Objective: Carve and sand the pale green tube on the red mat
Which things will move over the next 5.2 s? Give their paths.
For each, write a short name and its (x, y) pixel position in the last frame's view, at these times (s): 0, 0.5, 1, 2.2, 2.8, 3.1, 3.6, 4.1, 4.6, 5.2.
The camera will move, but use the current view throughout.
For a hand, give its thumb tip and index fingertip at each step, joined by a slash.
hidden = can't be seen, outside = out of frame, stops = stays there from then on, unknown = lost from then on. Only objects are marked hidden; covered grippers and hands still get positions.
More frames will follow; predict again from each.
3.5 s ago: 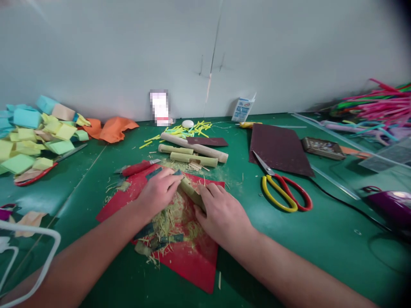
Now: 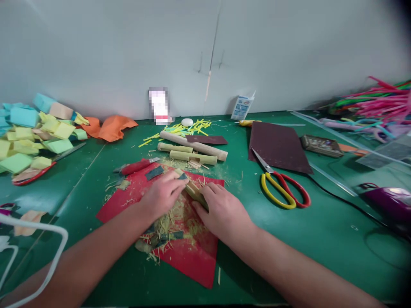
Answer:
small dark scraping blade: (182, 177) (175, 168) (183, 175) (184, 176) (177, 164) (178, 168) (182, 173) (183, 174) (179, 170) (183, 175)

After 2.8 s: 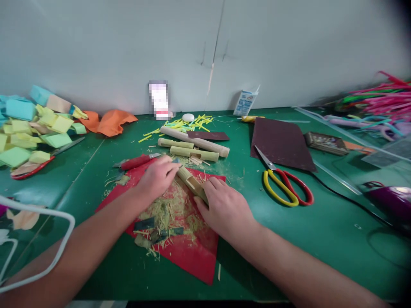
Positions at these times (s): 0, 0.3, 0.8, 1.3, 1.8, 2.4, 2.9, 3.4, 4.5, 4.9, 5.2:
small dark scraping blade: (176, 162) (177, 166) (181, 171) (182, 172) (178, 168) (182, 173) (180, 171) (178, 168) (182, 175) (182, 174) (180, 171)

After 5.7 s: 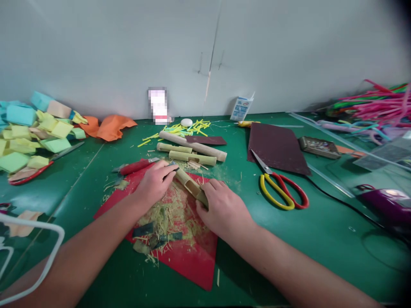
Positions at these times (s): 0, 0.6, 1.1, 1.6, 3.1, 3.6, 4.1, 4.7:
small dark scraping blade: (171, 164) (174, 166) (183, 179) (178, 175) (180, 177) (177, 171) (173, 164) (181, 177)
left hand: (176, 173)/(181, 168) (178, 177)/(184, 173) (181, 181)/(187, 177) (180, 181)/(186, 177) (180, 179)/(186, 175) (182, 182)/(188, 178) (180, 178)/(183, 176) (180, 177)/(184, 175)

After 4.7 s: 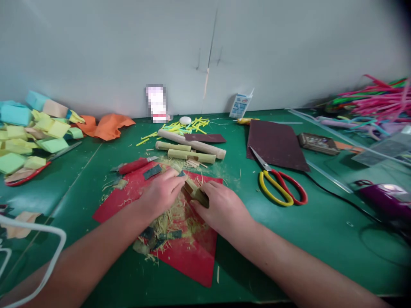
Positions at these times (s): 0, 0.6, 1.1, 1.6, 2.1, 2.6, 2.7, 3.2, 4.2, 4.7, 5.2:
small dark scraping blade: (181, 174) (173, 163) (176, 166) (187, 180) (178, 172) (167, 162) (180, 174) (171, 165) (168, 160) (181, 173) (189, 186)
left hand: (180, 174)/(184, 172) (174, 169)/(179, 166) (184, 181)/(190, 178) (181, 178)/(187, 174) (178, 175)/(183, 172) (176, 174)/(181, 172) (178, 178)/(184, 175) (175, 172)/(180, 170) (176, 173)/(181, 171) (179, 179)/(185, 176) (183, 183)/(189, 181)

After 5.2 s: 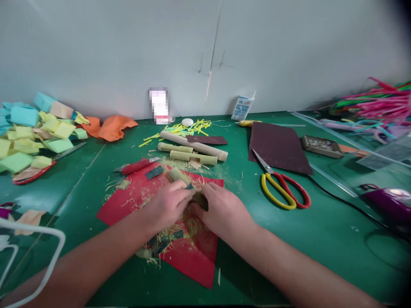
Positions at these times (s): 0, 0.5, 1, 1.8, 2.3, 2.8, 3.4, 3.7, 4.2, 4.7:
small dark scraping blade: (189, 187) (173, 167) (185, 181) (197, 199) (183, 177) (189, 189) (172, 165) (170, 165) (161, 171) (162, 171)
left hand: (184, 185)/(190, 183) (182, 184)/(187, 181) (183, 185)/(188, 183) (191, 199)/(196, 199) (184, 188)/(189, 187) (184, 188)/(191, 186) (177, 174)/(181, 172) (173, 172)/(179, 170) (168, 169)/(171, 165) (171, 170)/(175, 166)
right hand: (198, 202)/(202, 198) (196, 203)/(201, 199) (196, 203)/(201, 199) (203, 209)/(208, 207) (201, 211)/(209, 207) (200, 212)/(208, 207) (198, 204)/(206, 200) (196, 202)/(204, 200) (199, 198)/(205, 195) (198, 197)/(204, 196)

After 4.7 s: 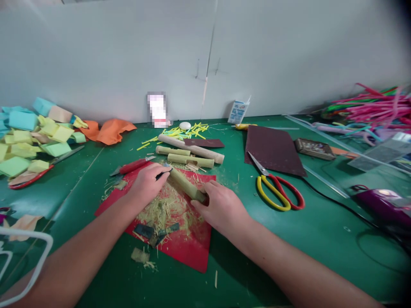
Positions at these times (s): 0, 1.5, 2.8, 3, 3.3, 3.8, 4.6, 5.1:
small dark scraping blade: (160, 175) (184, 183) (177, 175) (173, 168) (180, 176) (170, 169) (180, 179) (178, 174)
left hand: (169, 174)/(173, 170) (184, 188)/(190, 185) (180, 183)/(187, 180) (178, 178)/(183, 176) (178, 178)/(183, 176) (182, 182)/(187, 181) (180, 184)/(186, 183) (181, 186)/(187, 184)

